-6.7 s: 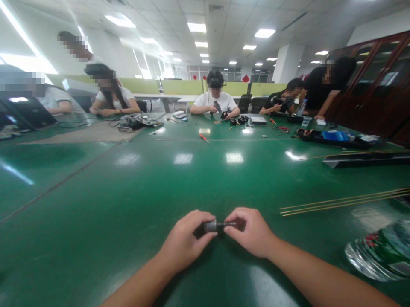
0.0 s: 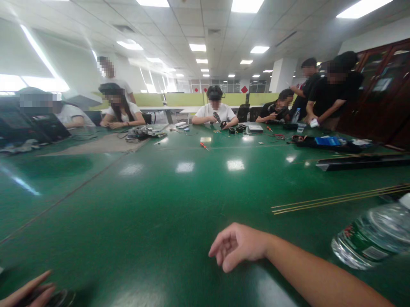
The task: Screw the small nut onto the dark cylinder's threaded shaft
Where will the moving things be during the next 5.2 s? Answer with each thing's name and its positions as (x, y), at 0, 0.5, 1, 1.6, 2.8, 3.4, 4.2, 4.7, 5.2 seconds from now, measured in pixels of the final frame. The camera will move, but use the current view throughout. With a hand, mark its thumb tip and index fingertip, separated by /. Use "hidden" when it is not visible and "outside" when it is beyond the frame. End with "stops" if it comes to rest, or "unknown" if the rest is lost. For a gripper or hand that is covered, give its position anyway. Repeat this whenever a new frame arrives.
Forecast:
dark metal cylinder with threaded shaft: hidden hidden (150, 224) (210, 222) (215, 228) (216, 229) (215, 228) stops
right hand: (229, 283)/(211, 258) (228, 283)/(211, 259) (222, 265)/(213, 247) (226, 232)/(220, 212) (223, 234)/(221, 230) stops

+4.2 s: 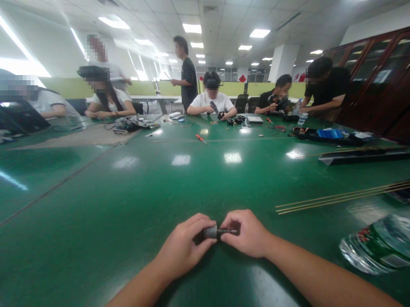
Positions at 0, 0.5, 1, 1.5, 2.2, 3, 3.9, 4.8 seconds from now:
dark metal cylinder with threaded shaft: (214, 232) (213, 232) (213, 230) (212, 230) (209, 228) (208, 226) (206, 224) (204, 224)
left hand: (211, 239)/(217, 229) (211, 239)/(216, 229) (210, 237)/(215, 225) (209, 235)/(213, 225) (207, 233)/(211, 223) (205, 232)/(209, 222) (203, 230)/(208, 220) (202, 229)/(207, 219)

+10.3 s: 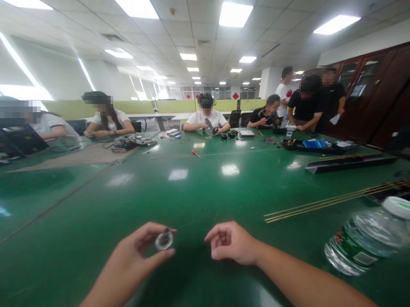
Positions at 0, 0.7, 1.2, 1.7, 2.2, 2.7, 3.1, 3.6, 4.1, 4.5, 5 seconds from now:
dark metal cylinder with threaded shaft: (165, 240) (210, 237) (209, 234) stops
left hand: (173, 249)/(169, 236) (213, 243)/(212, 234) stops
right hand: (210, 262)/(206, 243) (223, 242)/(216, 225) (223, 240)/(218, 231) (220, 240)/(216, 234) (219, 239)/(218, 237) (218, 237)/(218, 237) stops

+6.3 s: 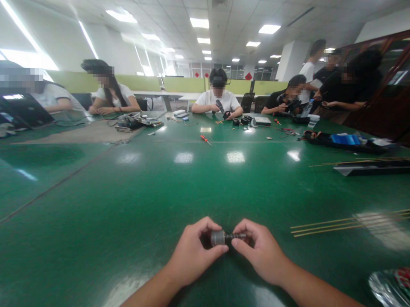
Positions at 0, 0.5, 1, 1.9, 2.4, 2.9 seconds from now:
dark metal cylinder with threaded shaft: (221, 238) (220, 237) (219, 235) (217, 233) (215, 232) (214, 230)
left hand: (226, 248)/(220, 237) (226, 247)/(219, 237) (225, 245)/(218, 234) (223, 241)/(215, 232) (222, 240)/(214, 230) (221, 239)/(214, 229)
right hand: (234, 242)/(235, 242) (234, 241)/(235, 241) (234, 237)/(236, 239) (235, 235)/(238, 238) stops

